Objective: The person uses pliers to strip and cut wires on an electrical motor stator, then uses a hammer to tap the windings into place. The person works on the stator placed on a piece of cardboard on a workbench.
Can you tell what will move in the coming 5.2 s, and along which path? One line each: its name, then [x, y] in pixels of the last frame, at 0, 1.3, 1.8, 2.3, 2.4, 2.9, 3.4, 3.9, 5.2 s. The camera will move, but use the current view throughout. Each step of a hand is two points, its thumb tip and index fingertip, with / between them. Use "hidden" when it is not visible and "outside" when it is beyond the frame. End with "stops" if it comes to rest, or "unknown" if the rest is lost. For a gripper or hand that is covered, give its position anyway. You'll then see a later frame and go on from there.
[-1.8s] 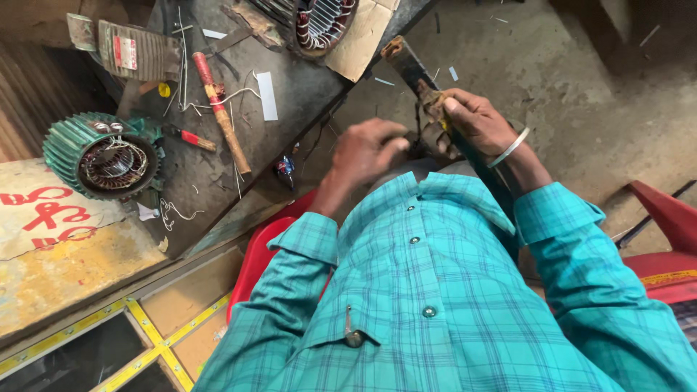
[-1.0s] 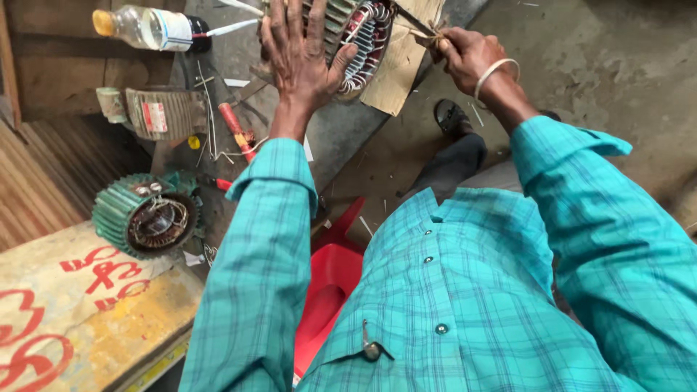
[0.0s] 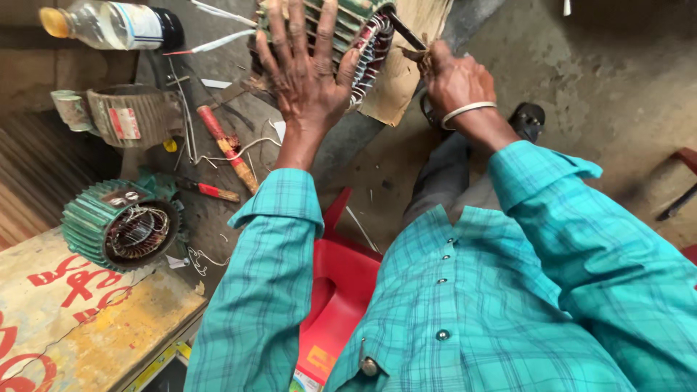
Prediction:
long metal saw blade: [412, 40] [450, 123] [408, 99] [385, 120] [469, 153] [476, 151] [506, 107] [509, 124] [556, 52]
green finned stator with white lead wires: [332, 38] [336, 48] [335, 50] [339, 49] [339, 49] [343, 48] [342, 47] [356, 30] [347, 18]
left hand: [356, 49]/[329, 1] [364, 32]/[333, 6] [342, 35]/[335, 21] unknown
right hand: [431, 66]/[439, 61] [407, 90]/[413, 108] [403, 119]/[425, 111] [387, 132]/[396, 122] [391, 121]/[405, 114] [401, 125]/[416, 130] [393, 100]/[419, 99] [395, 78]/[420, 87] [443, 48]/[460, 22]

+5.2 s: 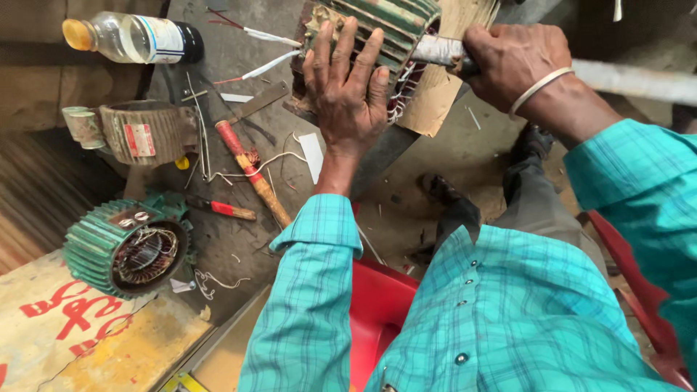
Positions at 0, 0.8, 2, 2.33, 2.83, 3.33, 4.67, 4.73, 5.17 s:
long metal saw blade: [583, 74] [459, 50] [589, 78] [583, 65] hidden hidden hidden hidden hidden
red-tipped hammer with metal shaft: hidden hidden outside outside outside hidden [494, 111] [489, 111] [511, 84]
green finned stator with white lead wires: [368, 52] [376, 40] [388, 50] [387, 59] [381, 58] [388, 48] [415, 67] [418, 63] [423, 48]
left hand: [383, 68]/[378, 33] [385, 73]/[383, 37] [385, 78]/[386, 46] [390, 78]/[393, 46] [387, 80]/[385, 50] [402, 84]/[398, 52] [431, 73]/[398, 32] [427, 72]/[395, 32] unknown
right hand: [464, 75]/[480, 50] [470, 70]/[468, 61] [495, 60]/[496, 58] [492, 51]/[499, 52] unknown

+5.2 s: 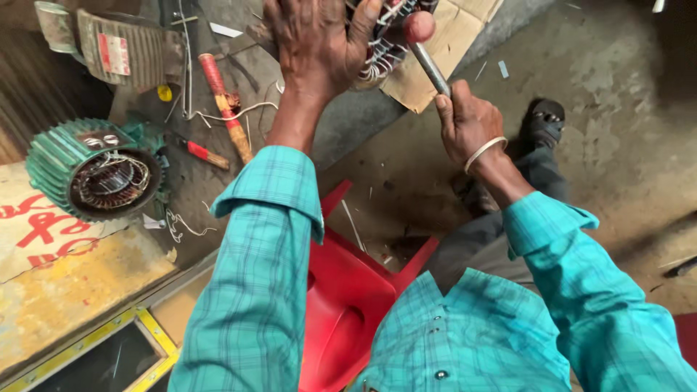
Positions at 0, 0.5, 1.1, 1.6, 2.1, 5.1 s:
red-tipped hammer with metal shaft: [440, 85] [443, 73] [450, 81] [419, 103] [426, 97] [460, 39]
green finned stator with white lead wires: [342, 24] [336, 15] [341, 8] [340, 6] [336, 1] outside
right hand: [434, 93]/[450, 94] [450, 81]/[455, 86] [444, 98]/[439, 130] [433, 95]/[424, 129] [439, 83]/[423, 115] [460, 50]/[468, 76]

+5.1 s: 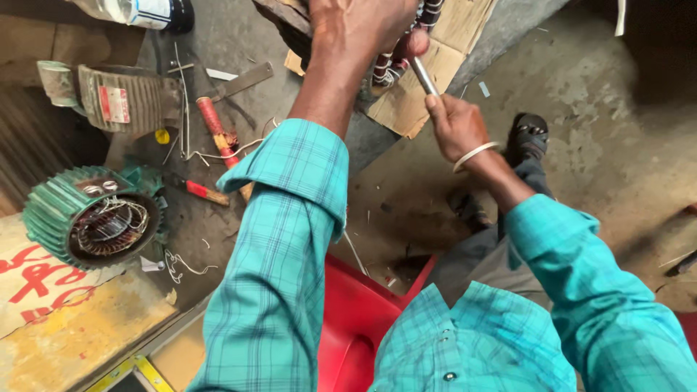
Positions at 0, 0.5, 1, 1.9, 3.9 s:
red-tipped hammer with metal shaft: [429, 87] [447, 85] outside outside hidden
green finned stator with white lead wires: [365, 22] [373, 19] [381, 16] outside outside
right hand: [430, 99]/[441, 120] [457, 98]/[462, 122] outside [603, 67]/[607, 53] outside

